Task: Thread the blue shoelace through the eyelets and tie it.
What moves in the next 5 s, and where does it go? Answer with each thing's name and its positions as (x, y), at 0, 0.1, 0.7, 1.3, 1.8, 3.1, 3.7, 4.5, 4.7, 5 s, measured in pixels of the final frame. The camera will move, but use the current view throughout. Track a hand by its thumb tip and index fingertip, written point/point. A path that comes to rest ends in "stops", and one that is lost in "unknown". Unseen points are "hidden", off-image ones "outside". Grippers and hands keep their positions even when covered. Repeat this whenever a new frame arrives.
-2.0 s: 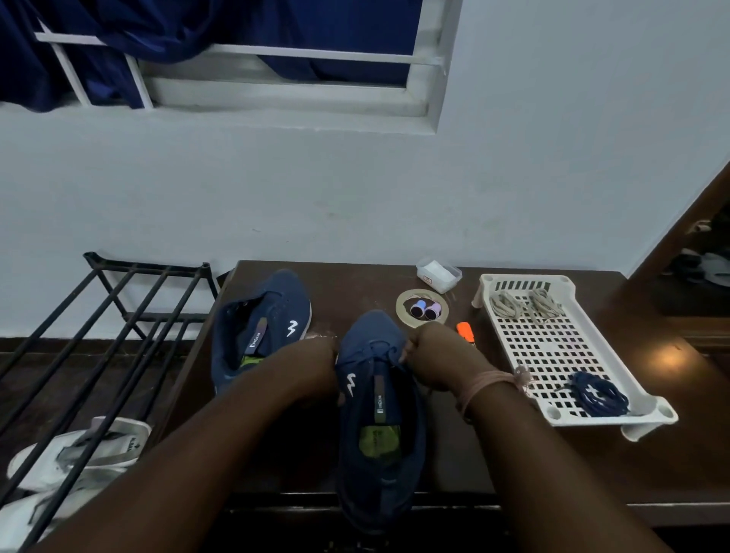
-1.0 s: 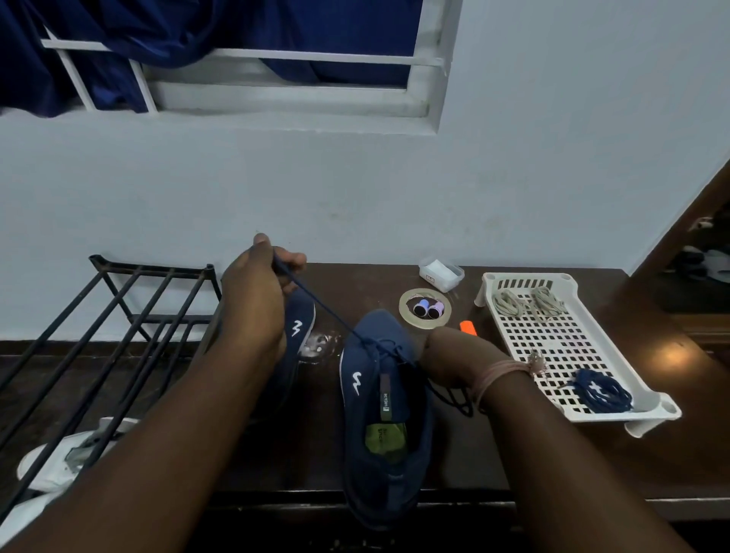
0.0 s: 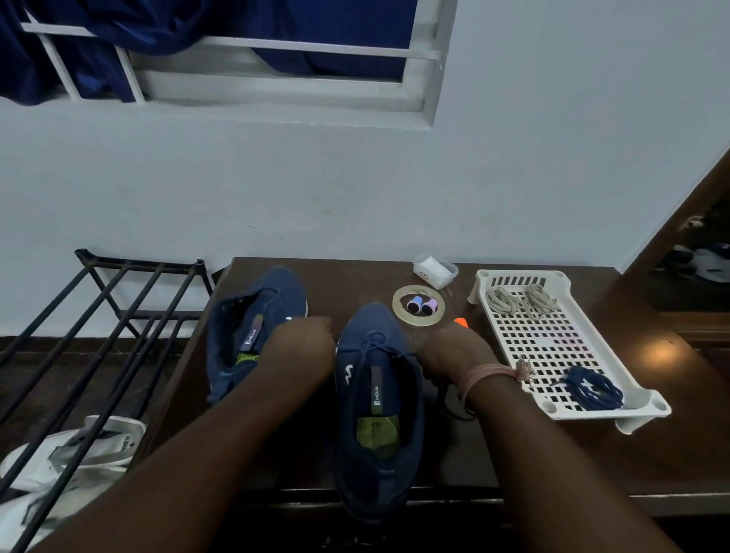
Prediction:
navy blue sneaker: (378, 410) (378, 410) (378, 410) (378, 410) (378, 410) (369, 419) stops
blue shoelace: (382, 347) (382, 347) (400, 355) (402, 348) (401, 356) (351, 358) (346, 361) (308, 377) (349, 356) (362, 353)
left hand: (328, 340)/(325, 344) (329, 344)/(327, 342) (368, 333)/(373, 331) (383, 314)/(385, 319) (370, 333)/(372, 344) (350, 363)/(355, 362) (329, 381)/(304, 395) (273, 290)/(290, 323) (312, 342)/(306, 353) (323, 353)/(327, 316)
right hand: (423, 357)/(429, 357) (428, 355)/(425, 348) (424, 324)/(411, 335) (368, 280)/(365, 276) (372, 314)/(366, 324) (363, 349)/(364, 350) (406, 364)/(403, 364) (406, 378)/(399, 378) (403, 379)/(396, 374) (382, 389)/(386, 389)

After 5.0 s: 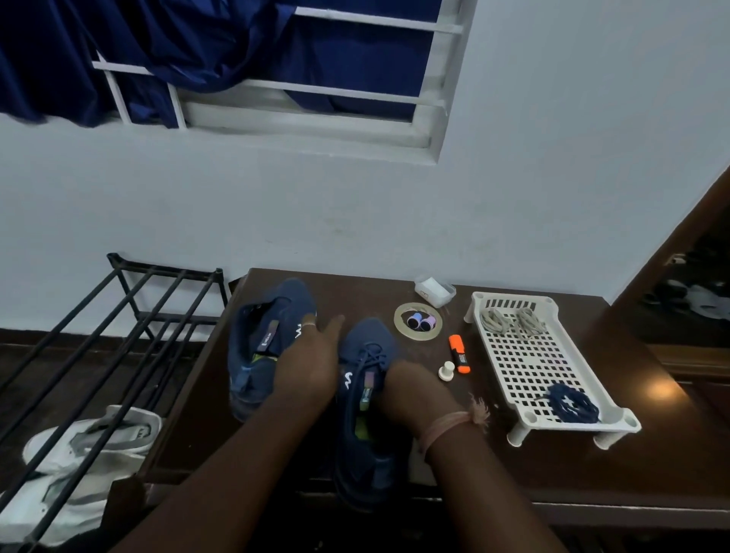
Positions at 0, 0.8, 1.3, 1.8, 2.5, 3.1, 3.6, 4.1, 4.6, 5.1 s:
blue shoelace: (365, 359) (365, 360) (359, 358) (355, 309) (343, 306) (366, 354) (365, 347) (371, 358) (386, 365) (389, 364)
left hand: (330, 357)/(336, 325) (342, 364)/(330, 355) (338, 349)/(332, 361) (363, 274)/(361, 300) (319, 275)/(331, 281) (353, 307)/(343, 317) (348, 328)/(356, 337) (359, 337)/(362, 347) (376, 357)/(382, 355) (379, 358)/(382, 362)
right hand: (381, 391)/(385, 392) (381, 379)/(390, 386) (377, 378)/(388, 387) (353, 303)/(350, 336) (367, 316)/(366, 332) (399, 350)/(383, 355) (376, 369)/(395, 371) (382, 369)/(389, 376) (404, 365)/(398, 368) (403, 368)/(394, 369)

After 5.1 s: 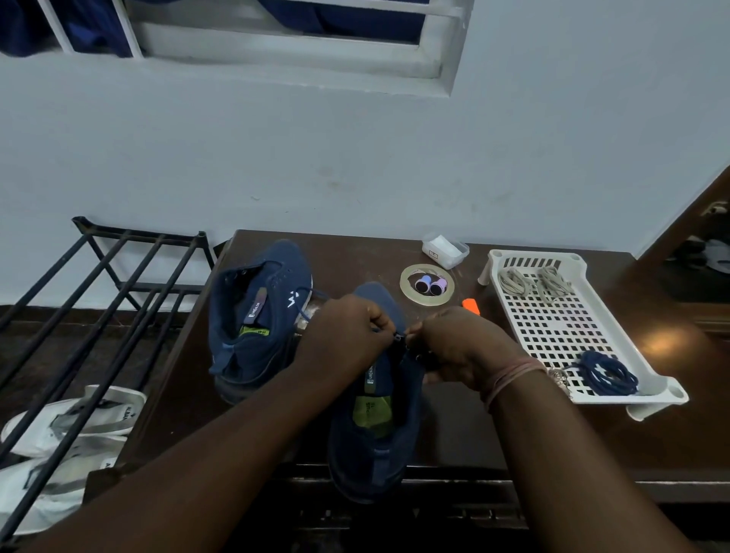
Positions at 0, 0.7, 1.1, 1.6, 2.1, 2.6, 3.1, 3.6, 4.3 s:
navy blue sneaker: (375, 395) (377, 397) (373, 392) (373, 392) (373, 392) (373, 392) (377, 390) (382, 374) (372, 380)
blue shoelace: (398, 335) (398, 333) (416, 321) (395, 320) (381, 329) (382, 331) (407, 337) (376, 330) (373, 327)
left hand: (386, 328)/(389, 332) (394, 334)/(391, 328) (340, 298)/(341, 304) (341, 334)/(328, 349) (350, 323)/(334, 339) (328, 314)/(321, 327) (389, 368)/(405, 363) (362, 331)/(388, 331) (356, 346)/(373, 341)
right hand: (413, 339)/(404, 340) (413, 342)/(401, 345) (522, 239)/(512, 235) (428, 279)/(421, 285) (421, 332)/(429, 338) (437, 338)/(439, 347) (408, 306)/(401, 303) (408, 323)/(409, 324) (402, 331)/(409, 342)

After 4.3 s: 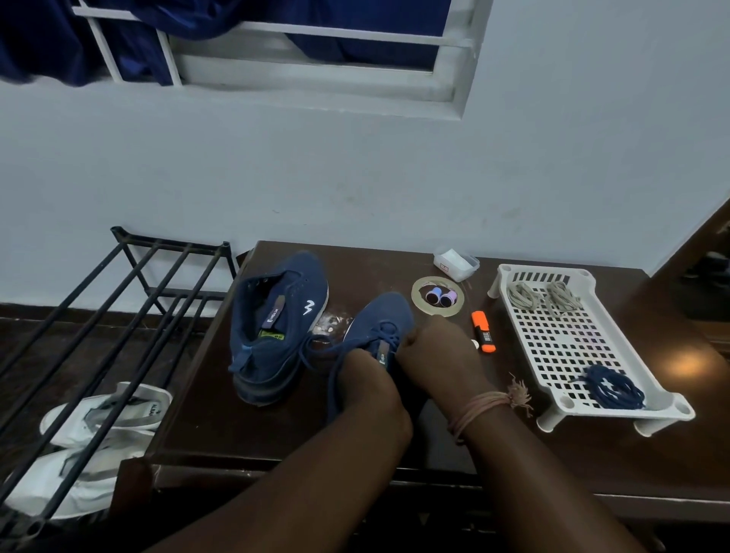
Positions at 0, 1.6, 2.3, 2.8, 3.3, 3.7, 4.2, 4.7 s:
navy blue sneaker: (382, 385) (388, 389) (365, 396) (363, 398) (365, 397) (373, 392) stops
blue shoelace: (384, 335) (351, 346) (368, 332) (358, 335) (358, 336) (352, 334) (346, 299) (349, 338)
left hand: (368, 352)/(384, 348) (385, 362)/(406, 357) (338, 333)/(337, 348) (342, 351)/(358, 347) (354, 349)/(363, 349) (301, 270)/(313, 263) (313, 223)/(314, 247) (323, 277)/(322, 307)
right hand: (412, 339)/(418, 350) (382, 349)/(383, 357) (380, 317)/(366, 320) (380, 345)/(365, 339) (379, 339)/(368, 336) (412, 362)/(414, 355) (419, 348)/(417, 352) (419, 344)/(416, 340)

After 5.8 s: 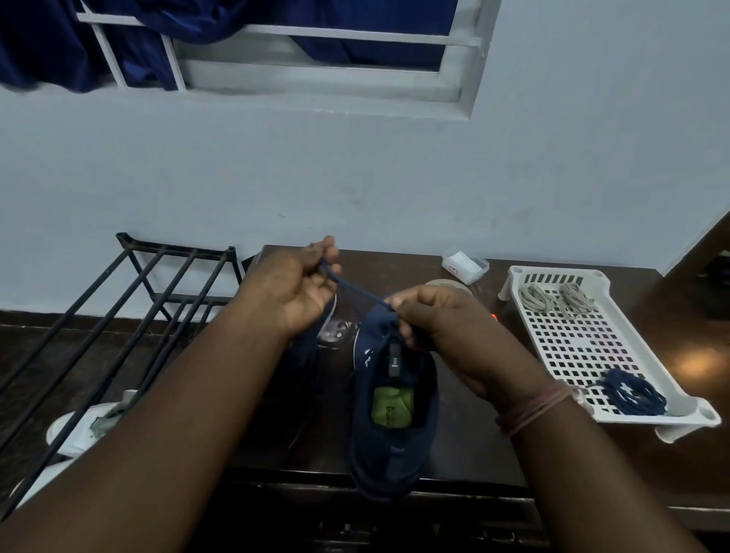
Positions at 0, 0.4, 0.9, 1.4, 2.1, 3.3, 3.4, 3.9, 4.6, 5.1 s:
blue shoelace: (363, 292) (382, 333) (390, 329) (401, 340) (404, 335) (406, 338) (405, 337) (407, 338) (412, 340) (405, 342)
left hand: (327, 255)/(336, 243) (369, 279)/(365, 274) (381, 300)/(388, 309) (389, 344)/(380, 357) (401, 345)/(386, 348) (394, 353)/(397, 354) (395, 353)/(391, 360) (399, 365)/(394, 377) (418, 338)/(407, 355) (410, 352)/(385, 374)
right hand: (394, 304)/(387, 314) (426, 319)/(402, 316) (394, 353)/(415, 343) (407, 368)/(427, 369) (407, 345)/(438, 367) (413, 346)/(425, 346) (413, 347)/(427, 347) (425, 349)/(429, 356) (417, 344)/(414, 350) (429, 342)/(426, 345)

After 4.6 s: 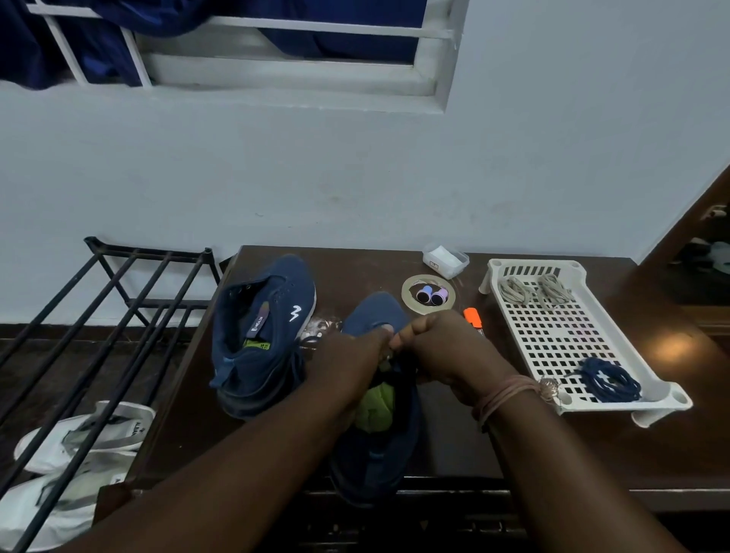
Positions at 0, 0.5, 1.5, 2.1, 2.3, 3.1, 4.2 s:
blue shoelace: (390, 337) (385, 340) (407, 318) (396, 318) (385, 292) (394, 321) (404, 345)
left hand: (396, 336)/(386, 353) (389, 350)/(367, 372) (363, 346)/(349, 337) (367, 334)/(362, 305) (382, 307)/(400, 260) (390, 315)/(403, 308) (405, 336)/(411, 343)
right hand: (395, 342)/(393, 348) (408, 338)/(406, 341) (439, 271)/(451, 303) (422, 274)/(410, 288) (400, 269)/(375, 292) (396, 308)/(413, 308) (421, 352)/(415, 357)

